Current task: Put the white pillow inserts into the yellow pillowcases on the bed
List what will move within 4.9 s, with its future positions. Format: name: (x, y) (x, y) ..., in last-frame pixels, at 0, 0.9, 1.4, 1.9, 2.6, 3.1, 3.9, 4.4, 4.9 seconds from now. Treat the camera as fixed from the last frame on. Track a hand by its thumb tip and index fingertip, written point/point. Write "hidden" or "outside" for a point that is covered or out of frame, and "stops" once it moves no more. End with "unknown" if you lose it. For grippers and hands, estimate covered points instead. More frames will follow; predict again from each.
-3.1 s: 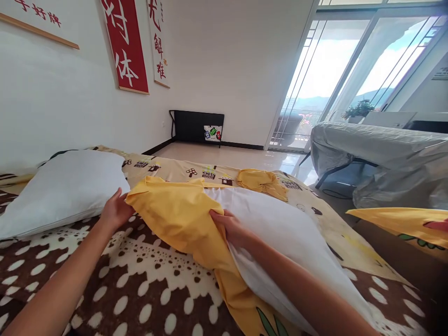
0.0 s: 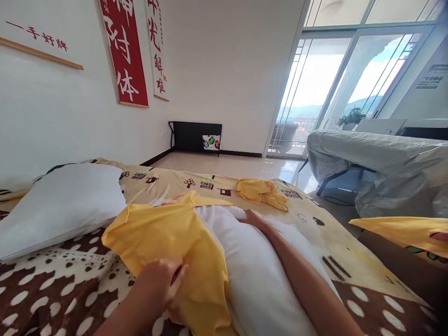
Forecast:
yellow pillowcase with rabbit and carrot print: (176, 250) (198, 213) (214, 220) (217, 229) (225, 227) (221, 232) (209, 234) (200, 237) (204, 241)
white pillow insert: hidden (311, 243) (359, 264) (372, 269) (354, 264) (340, 265) (332, 247) (327, 254) (326, 250)
left hand: (181, 262)/(178, 274) (263, 213)/(264, 210) (293, 258)/(292, 244) (142, 231)/(113, 201) (146, 157)/(156, 152) unknown

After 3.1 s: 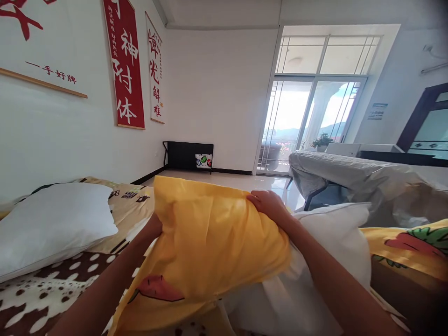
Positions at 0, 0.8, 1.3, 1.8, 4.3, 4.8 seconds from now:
yellow pillowcase with rabbit and carrot print: (206, 247) (193, 247) (184, 249) (188, 253) (183, 250) (176, 253)
white pillow insert: (305, 271) (288, 250) (279, 254) (282, 253) hidden (294, 257)
right hand: (251, 193)/(257, 203) (187, 195)/(187, 201) (189, 205)/(190, 208) (184, 220)/(182, 224) (180, 195)/(177, 189) (198, 172)/(205, 183)

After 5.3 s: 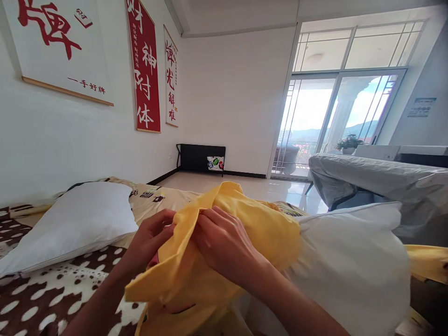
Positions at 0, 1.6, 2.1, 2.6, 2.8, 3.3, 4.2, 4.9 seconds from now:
yellow pillowcase with rabbit and carrot print: (206, 266) (210, 259) (203, 252) (207, 251) (211, 250) (205, 248) (216, 233) (217, 231)
white pillow insert: (329, 271) (338, 276) (332, 268) (334, 272) (321, 268) (324, 273) (307, 267) (302, 267)
left hand: (177, 225)/(181, 224) (176, 237)/(171, 226) (167, 222)/(159, 223) (149, 223)/(152, 216) (179, 257)/(174, 246) (149, 234)/(157, 231) (184, 243)/(184, 245) (181, 244)/(183, 237)
right hand: (194, 230)/(197, 238) (207, 206)/(210, 204) (229, 188)/(232, 197) (179, 197)/(187, 201) (182, 194)/(186, 198) (187, 188)/(205, 195) (192, 245)/(191, 243) (192, 242)/(190, 241)

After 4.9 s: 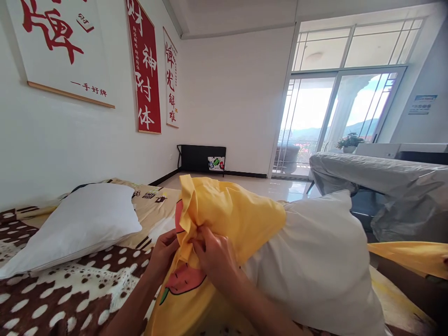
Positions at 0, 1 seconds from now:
yellow pillowcase with rabbit and carrot print: (221, 229) (209, 234)
left hand: (186, 242)/(187, 235) (176, 229)/(174, 227)
right hand: (197, 240)/(195, 238) (183, 255)/(195, 257)

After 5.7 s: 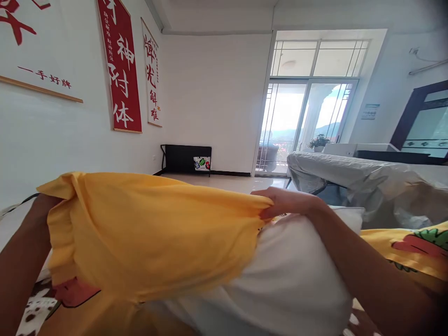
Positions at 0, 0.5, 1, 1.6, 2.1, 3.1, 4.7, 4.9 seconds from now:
yellow pillowcase with rabbit and carrot print: (150, 243) (152, 230) (165, 253) (160, 248) (167, 243) (156, 250) (208, 226) (210, 226)
white pillow insert: (280, 280) (248, 262) (247, 239) (244, 237) (238, 223) (241, 255) (247, 266) (246, 282)
right hand: (260, 214)/(259, 212) (247, 188)/(252, 188) (205, 253)/(201, 240) (230, 259)/(218, 249) (212, 232)/(206, 235) (220, 230)/(219, 221) (242, 328)/(221, 308) (286, 267)/(273, 249)

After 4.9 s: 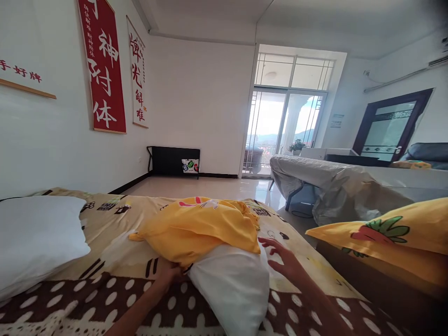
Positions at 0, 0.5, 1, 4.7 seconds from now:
yellow pillowcase with rabbit and carrot print: (196, 229) (202, 223) (196, 244) (194, 232)
white pillow insert: (230, 282) (203, 278) (201, 309) (203, 286)
left hand: (186, 270)/(188, 268) (180, 230)/(182, 232) (158, 267)/(163, 244) (190, 267)/(190, 277)
right hand: (265, 264)/(255, 247) (226, 289)/(222, 286) (248, 265)/(241, 246) unknown

